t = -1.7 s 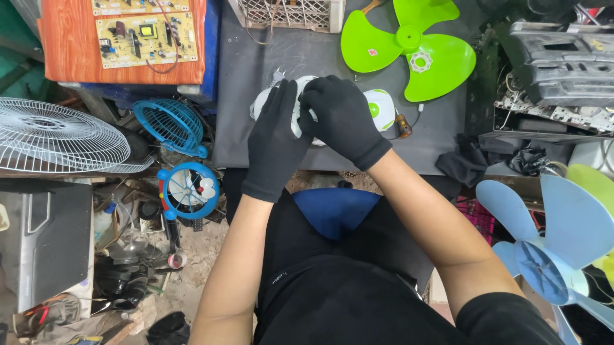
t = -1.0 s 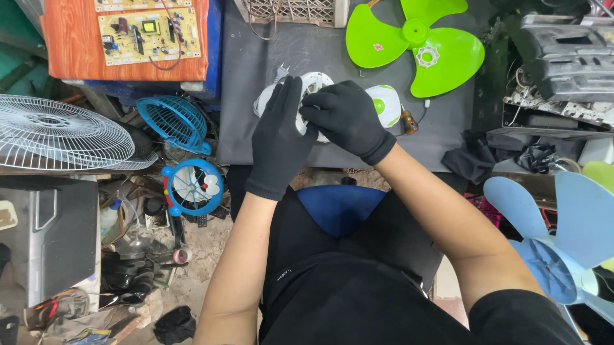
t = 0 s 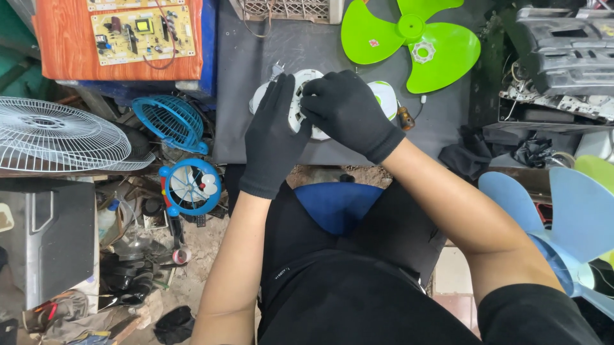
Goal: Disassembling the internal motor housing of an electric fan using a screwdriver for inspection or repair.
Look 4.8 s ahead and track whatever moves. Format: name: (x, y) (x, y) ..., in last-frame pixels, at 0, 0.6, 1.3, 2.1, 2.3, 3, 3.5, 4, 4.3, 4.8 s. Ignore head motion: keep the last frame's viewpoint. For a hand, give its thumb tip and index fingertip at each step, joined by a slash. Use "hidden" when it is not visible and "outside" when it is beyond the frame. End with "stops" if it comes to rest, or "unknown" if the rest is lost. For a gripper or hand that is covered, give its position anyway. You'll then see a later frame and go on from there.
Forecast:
white fan motor housing with stand: (311, 103) (308, 102) (309, 103) (310, 105) (310, 105) (309, 104) (312, 103) (343, 93) (342, 85) (342, 79)
left hand: (308, 113)/(291, 81) (307, 115)/(290, 78) (307, 115)/(288, 82) (311, 112)/(291, 81) (312, 112)/(292, 81) (310, 113)/(290, 81) (310, 111)/(290, 77) (311, 95)/(297, 66) stops
right hand: (300, 110)/(302, 106) (299, 112)/(294, 108) (297, 112)/(299, 109) (297, 106)/(304, 105) (297, 110)/(306, 106) (303, 107)/(309, 101) (297, 100)/(304, 92) (378, 62)/(378, 58) (376, 62)/(378, 57) (367, 72)/(366, 69)

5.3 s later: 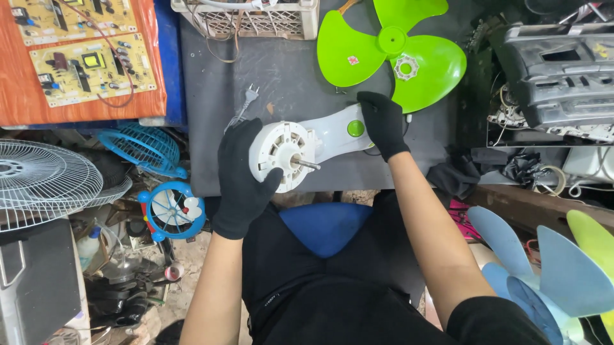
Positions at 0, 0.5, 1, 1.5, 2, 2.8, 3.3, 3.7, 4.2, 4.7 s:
white fan motor housing with stand: (307, 147) (311, 166) (314, 164) stops
amber-handled screwdriver: (383, 157) (383, 157) (397, 155) (397, 193) (333, 232) (317, 247) (316, 249) (316, 252) (317, 246) (320, 258)
left hand: (283, 166)/(256, 127) (268, 166)/(256, 137) (278, 161)/(260, 136) (275, 167)/(261, 136) (271, 171)/(263, 135) (279, 169)/(261, 137) stops
right hand: (365, 101)/(360, 94) (389, 153)/(388, 144) (388, 147)/(397, 149) (394, 170)/(405, 151) (339, 191)/(328, 187) (316, 203)/(327, 178) (324, 196)/(324, 175) (318, 196)/(312, 184) (311, 192)/(311, 179) (312, 202)/(305, 183)

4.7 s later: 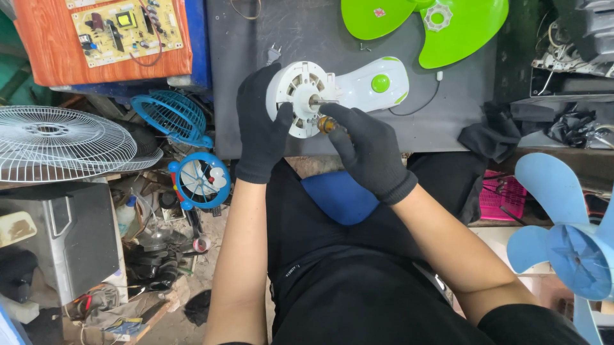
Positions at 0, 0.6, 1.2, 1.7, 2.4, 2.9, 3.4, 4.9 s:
right hand: (327, 124)/(321, 108) (330, 130)/(332, 99) (330, 129)/(326, 103) (333, 130)/(321, 107) (325, 124)/(321, 99) (325, 125)/(321, 93) (321, 127)/(326, 94) (330, 129)/(328, 107)

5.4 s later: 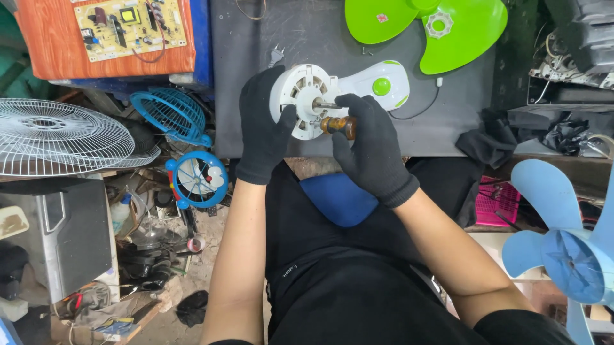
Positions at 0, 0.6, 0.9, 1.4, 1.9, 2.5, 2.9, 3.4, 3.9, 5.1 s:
white fan motor housing with stand: (334, 95) (335, 95) (334, 95) (335, 97) (334, 97) (335, 97) (336, 97) (335, 96) (335, 96) (338, 108)
amber-handled screwdriver: (334, 125) (335, 119) (329, 126) (330, 128) (331, 127) (332, 126) (332, 126) (331, 127) (334, 125) (365, 120)
left hand: (300, 102)/(282, 72) (300, 104)/(283, 73) (303, 106)/(283, 76) (301, 109)/(280, 77) (301, 107)/(280, 75) (301, 109)/(279, 76) (301, 109)/(280, 78) (301, 109)/(280, 77) (300, 108)/(279, 75) (294, 122)/(276, 89)
right hand: (337, 128)/(342, 97) (334, 119)/(339, 92) (329, 121)/(323, 99) (335, 124)/(331, 92) (334, 126)/(338, 87) (332, 125)/(329, 89) (329, 129)/(330, 94) (332, 125)/(327, 95) (328, 129)/(332, 89) (387, 108)/(373, 109)

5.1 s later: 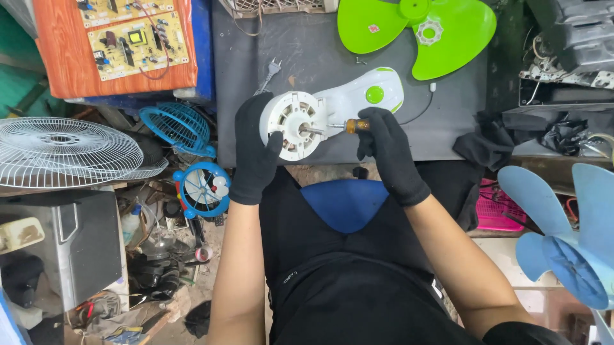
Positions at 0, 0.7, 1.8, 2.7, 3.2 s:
amber-handled screwdriver: (353, 126) (338, 154) (328, 153) (330, 146) (323, 154)
left hand: (282, 129)/(265, 99) (287, 126)/(266, 96) (287, 122)/(268, 95) stops
right hand: (373, 113)/(361, 115) (350, 152)/(346, 142) (331, 152)/(329, 143) (342, 142)/(332, 136) (325, 161)/(322, 138)

